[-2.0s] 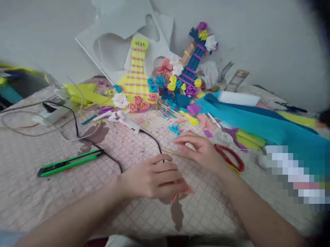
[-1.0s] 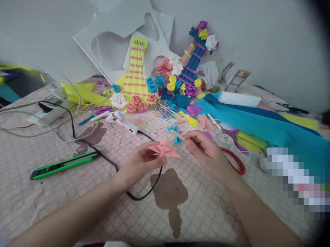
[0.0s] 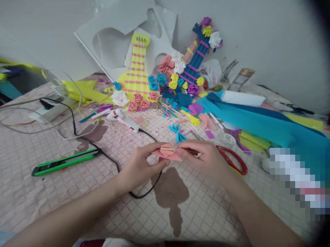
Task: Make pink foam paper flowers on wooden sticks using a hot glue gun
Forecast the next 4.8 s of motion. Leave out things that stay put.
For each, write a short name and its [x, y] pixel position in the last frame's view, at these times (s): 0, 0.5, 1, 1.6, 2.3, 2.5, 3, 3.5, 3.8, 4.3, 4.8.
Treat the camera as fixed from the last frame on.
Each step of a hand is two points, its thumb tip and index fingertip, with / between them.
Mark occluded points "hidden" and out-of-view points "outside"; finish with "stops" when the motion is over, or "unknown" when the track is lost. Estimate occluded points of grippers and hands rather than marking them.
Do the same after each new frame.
pink foam flower: [167, 152] [165, 153] [170, 160] [172, 164] [168, 157] [166, 156] [166, 160] [167, 159] [167, 159] [166, 153] [166, 154]
wooden stick: [178, 151] [179, 151] [195, 181] [193, 187] [179, 153] [179, 152] [176, 158] [178, 157] [178, 155] [180, 154] [180, 156]
left hand: [168, 160]/[170, 147] [165, 158]/[169, 147] [161, 160]/[175, 152] [164, 165]/[177, 155] [168, 165]/[171, 150] [170, 161]/[173, 151] [166, 150]/[168, 158] [166, 153]/[167, 156] [169, 155]/[172, 157] [164, 153]/[167, 148] [163, 151]/[163, 154]
right hand: [178, 151]/[176, 154] [181, 152]/[180, 156] [176, 171]/[174, 164] [174, 169]/[172, 169] [177, 152]/[185, 164] [178, 152]/[180, 162] [173, 157]/[173, 164] [174, 155]/[176, 164] [171, 156]/[176, 163] [174, 153]/[189, 165] [172, 154]/[184, 163]

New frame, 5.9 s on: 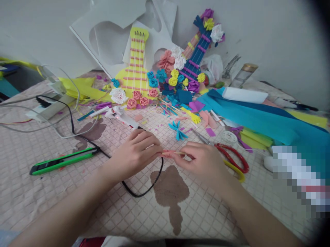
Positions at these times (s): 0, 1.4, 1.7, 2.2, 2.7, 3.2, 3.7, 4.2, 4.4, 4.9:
pink foam flower: [166, 154] [163, 161] [166, 160] [168, 161] [167, 157] [167, 155] [168, 156] [169, 158] stops
wooden stick: [181, 156] [176, 159] [175, 158] [180, 153] [182, 152] [184, 152] [185, 153] stops
left hand: [159, 154]/[162, 152] [137, 128]/[131, 140] [162, 156]/[171, 148] [173, 169]/[178, 158] [167, 162]/[171, 147] [167, 162]/[170, 146] [168, 162]/[172, 150] [168, 165]/[174, 150] stops
right hand: [171, 155]/[184, 162] [175, 159]/[193, 172] [173, 156]/[192, 171] [175, 152]/[187, 166] unknown

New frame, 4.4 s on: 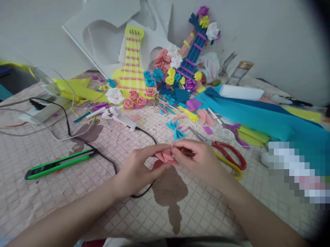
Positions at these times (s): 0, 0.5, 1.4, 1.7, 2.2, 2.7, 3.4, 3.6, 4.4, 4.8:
left hand: [166, 164]/[172, 150] [167, 166]/[172, 150] [166, 164]/[171, 153] [166, 163]/[171, 153] [166, 163]/[171, 150] [166, 154]/[170, 154] [166, 155]/[168, 154] [164, 155]/[168, 154] [163, 156]/[168, 155] [168, 158]/[168, 154]

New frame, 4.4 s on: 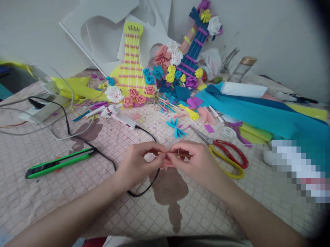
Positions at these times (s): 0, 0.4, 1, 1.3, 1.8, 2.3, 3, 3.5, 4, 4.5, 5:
pink foam flower: [167, 162] [168, 158] [165, 163] [166, 160] [166, 157] [166, 161] [165, 164] [164, 163] [159, 157] [107, 162] [124, 187]
wooden stick: [180, 155] [178, 153] [182, 153] hidden hidden hidden [182, 152] [179, 149] [176, 144] [128, 141] [146, 164]
left hand: [163, 155]/[168, 154] [168, 157]/[167, 153] [166, 153]/[169, 153] [164, 154]/[168, 154] [168, 159]/[171, 152] [164, 152]/[168, 154] [162, 153]/[169, 153] [160, 150]/[166, 152] [156, 145]/[161, 146] [94, 150]/[104, 148] [119, 169]/[129, 169]
right hand: [171, 155]/[169, 159] [171, 152]/[169, 154] [173, 153]/[171, 152] [171, 153]/[169, 155] [174, 151]/[170, 151] [174, 151]/[170, 154] [173, 152]/[167, 158] [169, 150]/[165, 154] [169, 144]/[163, 144] [154, 176]/[141, 177] [128, 170]/[127, 171]

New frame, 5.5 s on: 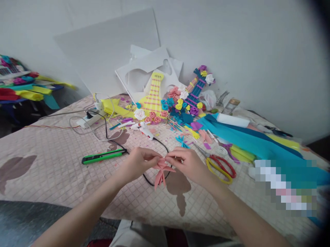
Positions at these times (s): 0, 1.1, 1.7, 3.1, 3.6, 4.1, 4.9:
pink foam flower: [162, 172] [168, 172] [171, 171] [165, 156] [175, 145] [183, 143] [183, 143]
wooden stick: [176, 158] [181, 159] [182, 158] [176, 152] [187, 144] [195, 142] [195, 144]
white hot glue gun: [145, 130] [145, 130] [145, 130] [145, 130] [145, 130] [149, 138] [159, 156]
left hand: [160, 159]/[163, 163] [167, 160]/[169, 165] [169, 160]/[171, 163] [154, 145]/[155, 146] [148, 130]/[147, 130] unknown
right hand: [167, 159]/[165, 162] [171, 159]/[170, 164] [172, 159]/[171, 163] [170, 152]/[167, 154] [181, 143]/[178, 145] [188, 141]/[184, 143] [189, 142]/[186, 146]

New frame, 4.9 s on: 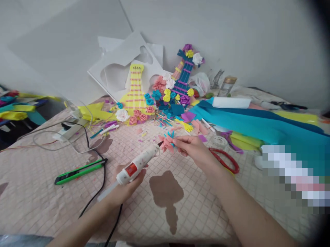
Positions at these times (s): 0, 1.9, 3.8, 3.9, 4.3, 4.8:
pink foam flower: [167, 143] [163, 150] [167, 146] [168, 145] [166, 147] [162, 154]
wooden stick: [180, 141] [175, 147] [178, 142] [179, 142] [178, 142] [175, 148]
white hot glue gun: [138, 165] hidden hidden hidden [109, 141] [109, 141]
right hand: [173, 141]/[171, 146] [167, 146]/[165, 149] [171, 143]/[170, 148] [171, 142]/[171, 148] [171, 143]/[170, 147] [169, 150]/[171, 155]

